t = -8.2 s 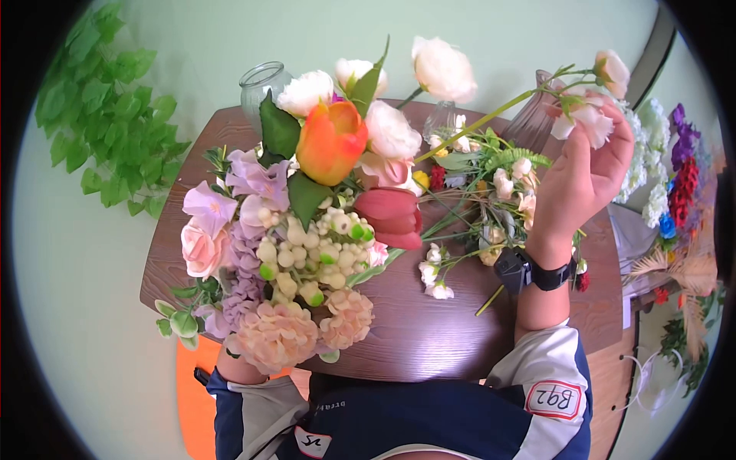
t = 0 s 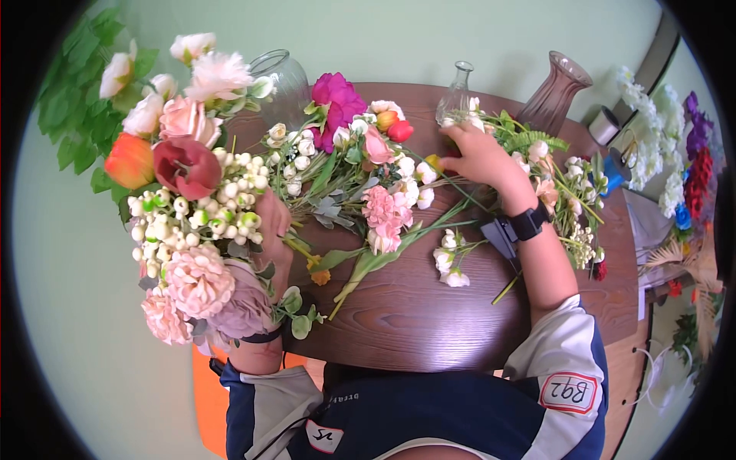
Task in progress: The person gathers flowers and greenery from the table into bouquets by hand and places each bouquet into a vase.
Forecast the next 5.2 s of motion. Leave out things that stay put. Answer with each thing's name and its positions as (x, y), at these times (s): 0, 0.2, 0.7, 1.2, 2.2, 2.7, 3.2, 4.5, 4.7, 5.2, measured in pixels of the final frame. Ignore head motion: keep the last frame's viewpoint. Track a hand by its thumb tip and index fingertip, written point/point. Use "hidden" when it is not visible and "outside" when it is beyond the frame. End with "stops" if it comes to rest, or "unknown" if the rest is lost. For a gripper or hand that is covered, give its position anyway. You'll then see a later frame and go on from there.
mixed bouquet with tulips and white berries: (190, 195) (189, 192) (191, 204) (198, 201) hidden hidden (189, 200) (226, 181) (231, 195) (225, 199)
dark red pompom flower: hidden (453, 154) (527, 72) (409, 173) stops
yellow pompom flower: hidden hidden (509, 80) (416, 135) (388, 85) (360, 106) hidden (396, 131) stops
right hand: (444, 160)/(445, 135) (454, 165)/(452, 143) (516, 77)/(527, 58) (452, 123)/(451, 89) (460, 113)/(462, 108) (444, 135)/(440, 126) (396, 204)/(377, 159) (333, 279)/(334, 295) (335, 281)/(339, 298) (335, 287)/(333, 306)

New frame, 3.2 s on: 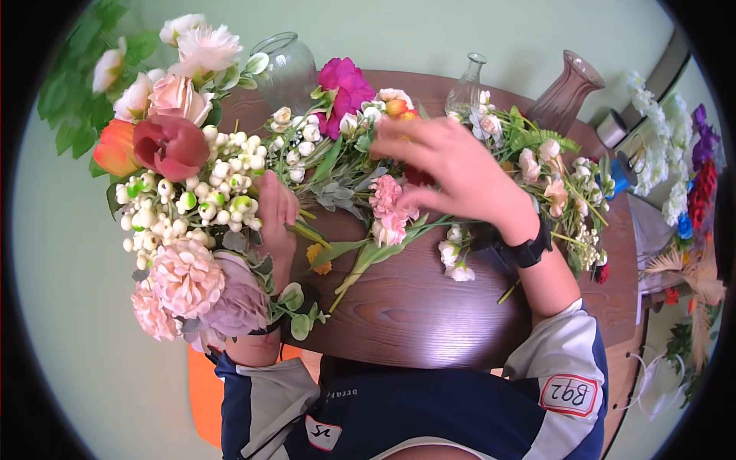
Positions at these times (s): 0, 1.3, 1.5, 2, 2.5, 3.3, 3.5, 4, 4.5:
mixed bouquet with tulips and white berries: (187, 184) (228, 165) (233, 179) (226, 184) (232, 164) (226, 176) (231, 173) (225, 184) (228, 182)
left hand: (262, 174)/(272, 197) (287, 205)/(309, 231) (307, 226)/(319, 241) (327, 248)/(303, 252) (315, 205)/(298, 224) (304, 201)/(298, 224) (303, 197)/(298, 224) (308, 210)/(302, 235) (309, 212)/(302, 235)
right hand: (406, 195)/(389, 147) (338, 271)/(339, 288) (340, 273)/(344, 291) (340, 279)/(337, 299) (333, 258)/(338, 279) (332, 269)/(346, 262) (331, 270)/(344, 262) (333, 281)/(344, 258) (334, 277)/(341, 255)

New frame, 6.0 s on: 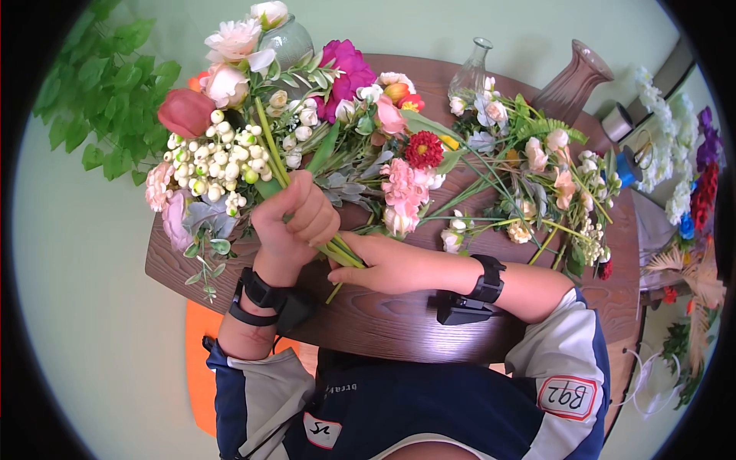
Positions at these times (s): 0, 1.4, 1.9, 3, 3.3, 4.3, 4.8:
mixed bouquet with tulips and white berries: (219, 153) (219, 161) (228, 158) (227, 159) (228, 161) (231, 164) (166, 161)
left hand: (290, 176)/(287, 209) (302, 189)/(294, 218) (309, 189)/(299, 218) (310, 189)/(301, 218) (311, 191)/(302, 220) (315, 195)/(305, 221) (241, 167)/(245, 201)
right hand: (332, 276)/(336, 260) (340, 273)/(353, 269) (338, 285)/(350, 265) (345, 284)/(341, 263) (346, 291)/(337, 262) (347, 290)/(347, 260) (360, 272)/(349, 246)

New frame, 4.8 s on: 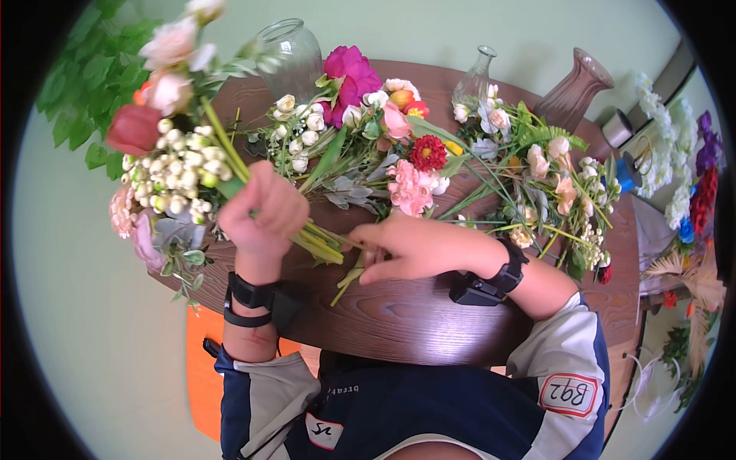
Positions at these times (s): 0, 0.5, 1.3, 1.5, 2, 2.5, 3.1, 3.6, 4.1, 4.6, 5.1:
mixed bouquet with tulips and white berries: (178, 161) (190, 154) (212, 171) (243, 171) (283, 179) (292, 176) (248, 163) (269, 174) (281, 171) (291, 172) (306, 189)
dark red pompom flower: (428, 153) (418, 133) (447, 105) (452, 100) (460, 97) stops
yellow pompom flower: (415, 110) (454, 99) (498, 88) (500, 89) (509, 92) stops
pink carnation stem: (411, 187) (395, 137) (442, 125) (456, 122) (493, 114) stops
pink rosebud stem: (396, 122) (388, 110) (461, 87) (466, 79) (474, 82) stops
grey-green leaf sprig: (353, 191) (364, 189) (419, 122) (425, 116) (439, 117) (439, 117) (439, 117) (439, 117) hidden hidden hidden
pale pink and white rose sprig: (434, 184) (434, 184) (434, 184) (434, 184) (382, 195) (378, 207) (499, 96) (447, 162) (453, 166) (490, 149) (450, 177)
left hand: (254, 170)/(256, 204) (262, 157)/(264, 176) (276, 171)/(280, 188) (277, 164)/(280, 178) (271, 152)/(277, 162) (260, 135)/(268, 140) (247, 121)/(255, 121) (243, 120)/(251, 116) (244, 120)/(252, 113) stops
right hand: (367, 275)/(356, 250) (399, 194)/(394, 168) (464, 124)/(451, 114) (461, 118)/(456, 97) (390, 210)/(381, 178) (397, 203)/(391, 191) (524, 139)/(521, 122) (471, 193)/(457, 171) (481, 206)/(466, 182) (581, 196)/(537, 168) (503, 205)/(459, 173)

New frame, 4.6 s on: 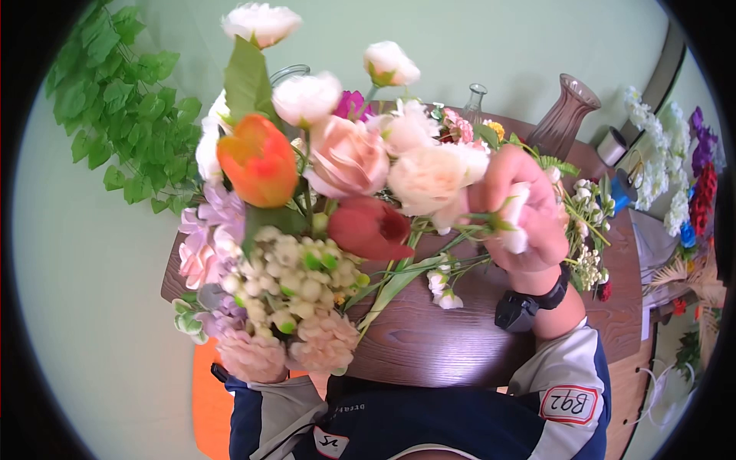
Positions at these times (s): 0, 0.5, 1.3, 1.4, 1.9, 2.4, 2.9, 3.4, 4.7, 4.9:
mixed bouquet with tulips and white berries: (301, 209) (315, 225) (330, 234) (330, 233) (325, 237) (326, 227) (319, 219) (314, 224) (297, 219) (285, 220)
pale pink and white rose sprig: (458, 190) (425, 214) (440, 238) (440, 241) (450, 242) (455, 239) (450, 207) (449, 211) (429, 189) (433, 198)
left hand: (260, 162)/(267, 153) (260, 161)/(267, 152) (264, 166)/(271, 160) (270, 165)/(276, 159) (267, 166)/(273, 161) (268, 169)/(274, 167) (275, 169)/(280, 168) (278, 170)/(283, 172) (284, 180)/(287, 186) (285, 182)/(289, 189)
right hand: (540, 220)/(502, 201) (473, 234)/(438, 210) (457, 182)/(397, 186) (466, 181)/(404, 188) (484, 193)/(408, 197) (449, 210)/(435, 161) (468, 204)/(464, 183) (458, 170)/(446, 149) (492, 207)/(475, 178) (437, 218)/(421, 195)

